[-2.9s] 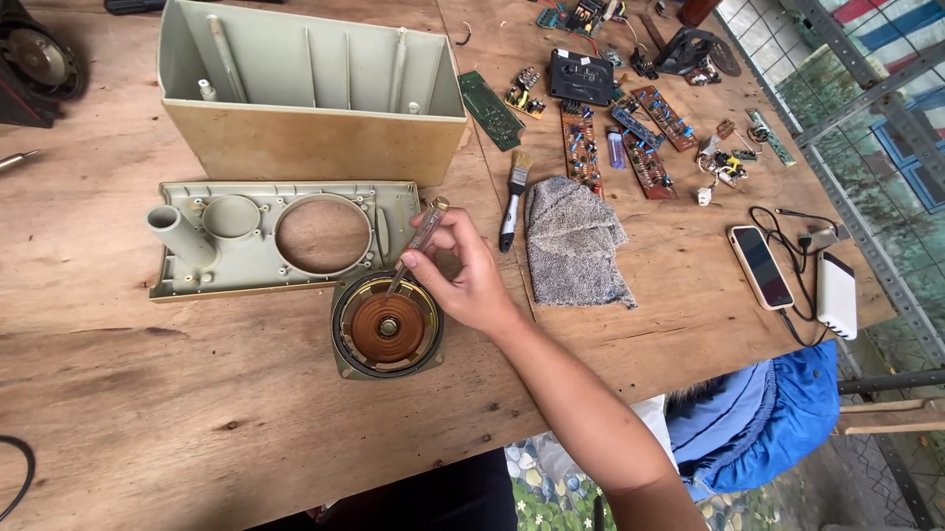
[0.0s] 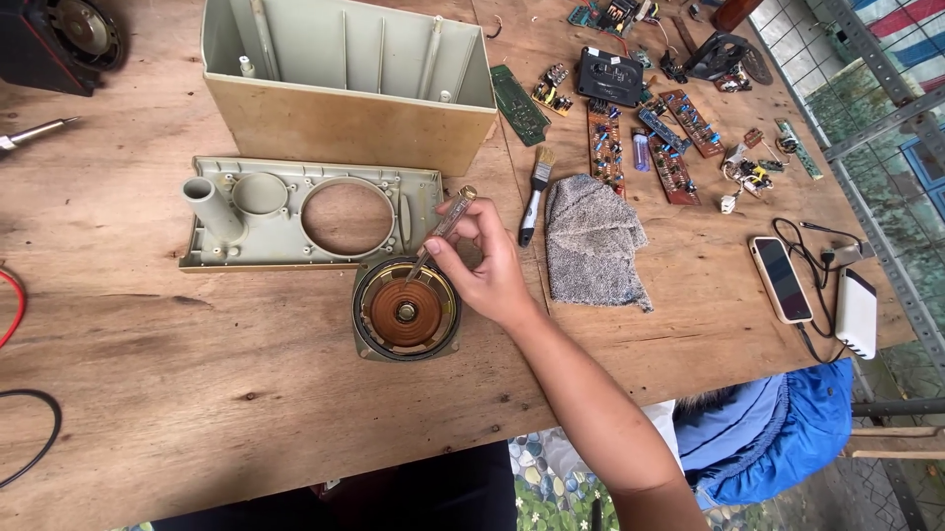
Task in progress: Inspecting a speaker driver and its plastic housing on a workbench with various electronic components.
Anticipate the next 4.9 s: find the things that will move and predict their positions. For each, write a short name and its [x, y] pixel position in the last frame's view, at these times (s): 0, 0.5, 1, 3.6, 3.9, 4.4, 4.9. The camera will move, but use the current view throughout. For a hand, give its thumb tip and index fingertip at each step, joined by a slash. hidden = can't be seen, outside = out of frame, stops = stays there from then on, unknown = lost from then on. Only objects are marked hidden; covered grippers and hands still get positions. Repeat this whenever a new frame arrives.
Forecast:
small black plastic clip: hidden hidden hidden hidden [333, 520] outside outside
right hand: [430, 239]/[440, 208] [431, 241]/[442, 210] [432, 242]/[440, 211] [437, 247]/[452, 228] [440, 248]/[455, 227] [440, 249]/[451, 223] [440, 248]/[451, 221]

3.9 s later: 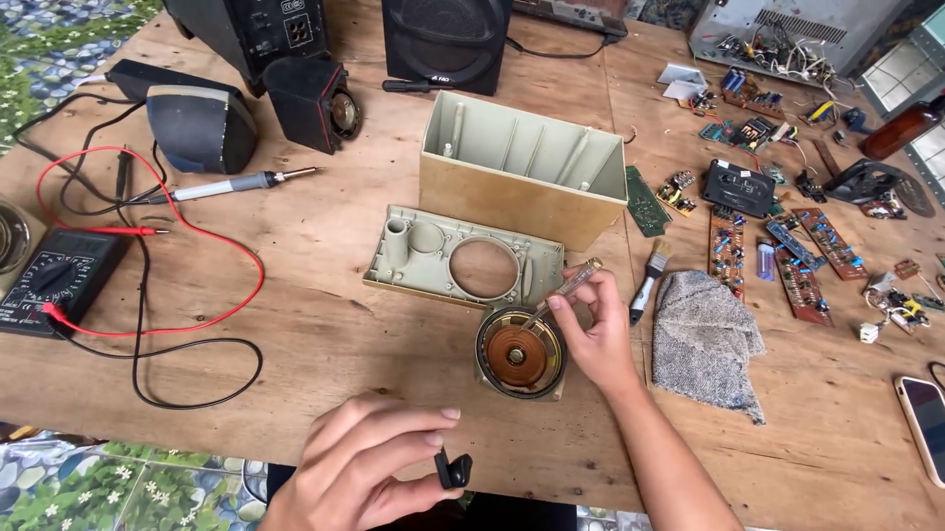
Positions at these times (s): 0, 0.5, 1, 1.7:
clear-handled tester screwdriver: [563, 292] [565, 293] [563, 293] [544, 312]
small black plastic clip: [452, 469] [431, 483] [438, 483] [507, 353]
left hand: [458, 482]/[431, 437] [441, 504]/[410, 454] [450, 493]/[419, 451] [502, 361]/[490, 335]
right hand: [553, 300]/[570, 286] [553, 301]/[567, 281] [553, 300]/[567, 280] [529, 320]/[530, 307]

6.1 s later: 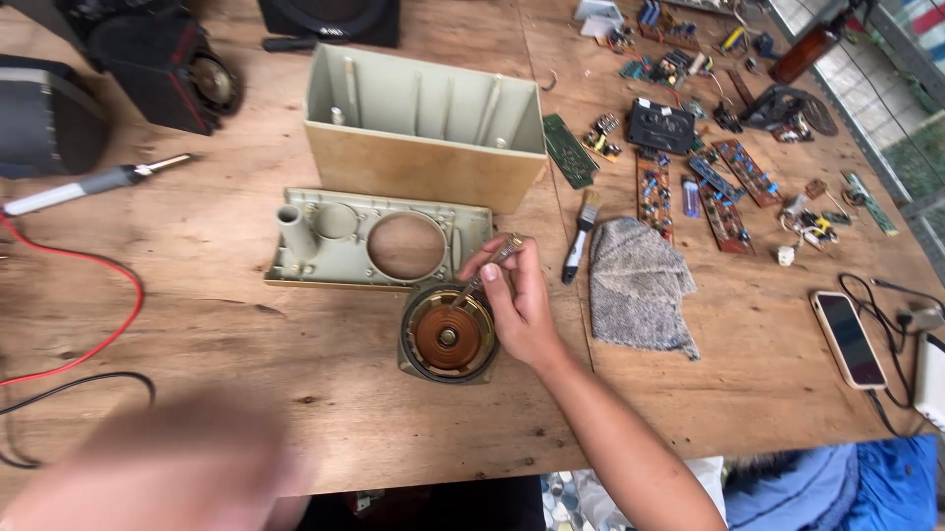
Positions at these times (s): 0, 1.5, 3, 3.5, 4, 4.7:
clear-handled tester screwdriver: [487, 268] [490, 274] [523, 280] [561, 259] [533, 284] [504, 246]
beige plastic speaker front panel: [381, 242] [381, 242] [381, 242] [399, 227] [409, 235] [398, 242]
right hand: [488, 268]/[483, 254] [486, 276]/[483, 267] [510, 270]/[501, 266] [558, 263]/[558, 240] [548, 323]/[543, 286] [499, 279]/[490, 240]

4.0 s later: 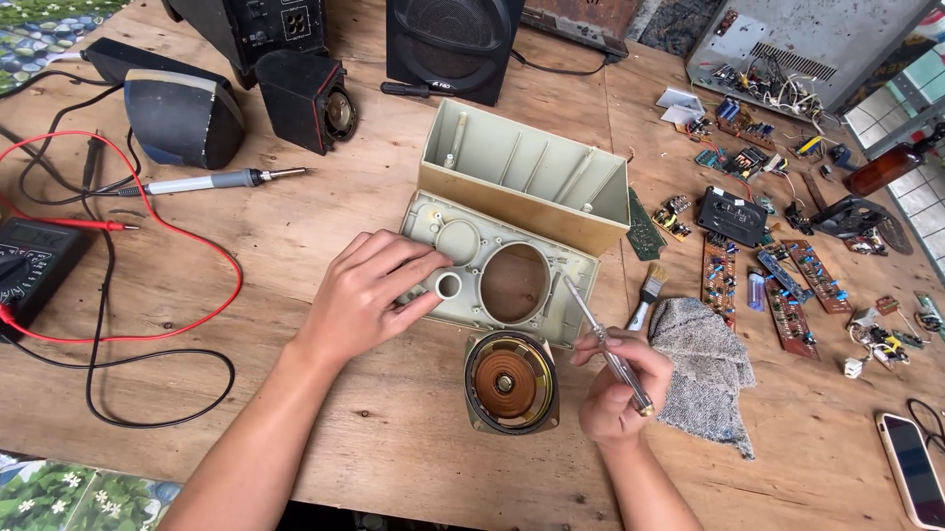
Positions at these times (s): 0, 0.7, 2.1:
clear-handled tester screwdriver: [607, 345] [585, 304] [543, 390]
beige plastic speaker front panel: [496, 276] [474, 279] [452, 252]
left hand: [445, 288]/[448, 262] [427, 271]/[383, 276] [407, 284]/[415, 261]
right hand: [620, 387]/[615, 349] [577, 334]/[570, 295] [550, 420]/[549, 390]

